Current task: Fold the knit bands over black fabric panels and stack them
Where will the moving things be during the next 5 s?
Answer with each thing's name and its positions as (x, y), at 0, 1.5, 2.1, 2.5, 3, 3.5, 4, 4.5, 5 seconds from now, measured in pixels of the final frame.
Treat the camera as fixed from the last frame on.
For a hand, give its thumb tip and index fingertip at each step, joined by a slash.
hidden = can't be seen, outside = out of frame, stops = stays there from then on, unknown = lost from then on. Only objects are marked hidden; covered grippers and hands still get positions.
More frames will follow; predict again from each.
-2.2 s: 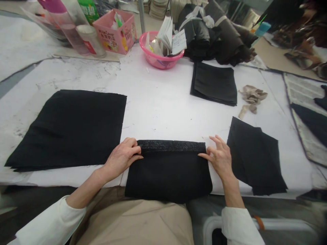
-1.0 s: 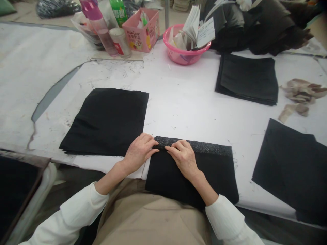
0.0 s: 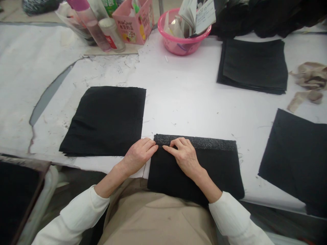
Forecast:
left hand: (155, 149)/(157, 148) (159, 156)/(168, 147) (161, 156)/(169, 148) (165, 157)/(172, 148) (168, 158)/(176, 148) (170, 157)/(181, 149) (176, 157)/(187, 149) (183, 158)/(194, 150) (186, 158)/(198, 151)
right hand: (170, 150)/(164, 146) (171, 151)/(167, 148) (180, 151)/(175, 148) (180, 151)/(175, 148) (189, 152)/(183, 149) (192, 152)/(187, 149) (200, 153)/(194, 151) (206, 153)/(200, 151) (210, 154)/(203, 151)

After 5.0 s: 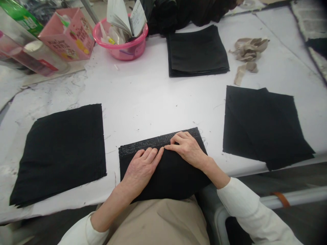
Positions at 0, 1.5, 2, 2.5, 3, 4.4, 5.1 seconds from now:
left hand: (152, 160)/(162, 149) (164, 155)/(175, 146) (170, 154)/(182, 146) (173, 153)/(186, 144) (176, 151)/(189, 143) (187, 148)/(197, 140) (190, 146)/(200, 137)
right hand: (171, 148)/(166, 147) (190, 144)/(184, 143) (193, 144)/(187, 142) (199, 141)/(193, 140) (202, 141)/(196, 140) (208, 138)/(201, 136) (209, 139)/(201, 137)

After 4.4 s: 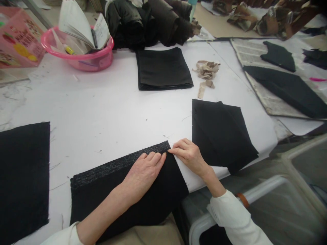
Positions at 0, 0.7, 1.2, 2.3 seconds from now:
black fabric panel with knit band: (128, 191) (128, 191) (132, 194) (121, 207)
left hand: (155, 165)/(166, 155) (158, 163)/(168, 152) (146, 171)/(153, 159) (76, 210)/(77, 203)
right hand: (175, 152)/(169, 151) (177, 153)/(169, 151) (178, 156)/(167, 150) (149, 167)/(150, 166)

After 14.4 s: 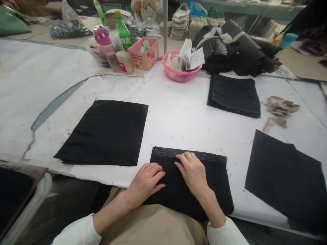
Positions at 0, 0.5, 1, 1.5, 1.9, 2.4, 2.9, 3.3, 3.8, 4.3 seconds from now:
left hand: (163, 182)/(165, 174) (163, 170)/(167, 163) (164, 166)/(164, 155) (163, 163)/(159, 159) (171, 167)/(170, 161) (165, 162)/(165, 157) (166, 161)/(163, 161) (166, 161)/(162, 161) (162, 158)/(160, 157) (153, 158)/(155, 158)
right hand: (179, 162)/(178, 159) (174, 161)/(176, 164) (177, 162)/(176, 166) (177, 163)/(175, 166) (178, 163)/(176, 166) (177, 162)/(174, 162) (200, 164)/(202, 158) (217, 161)/(220, 155) (169, 161)/(166, 158) (171, 160)/(164, 156)

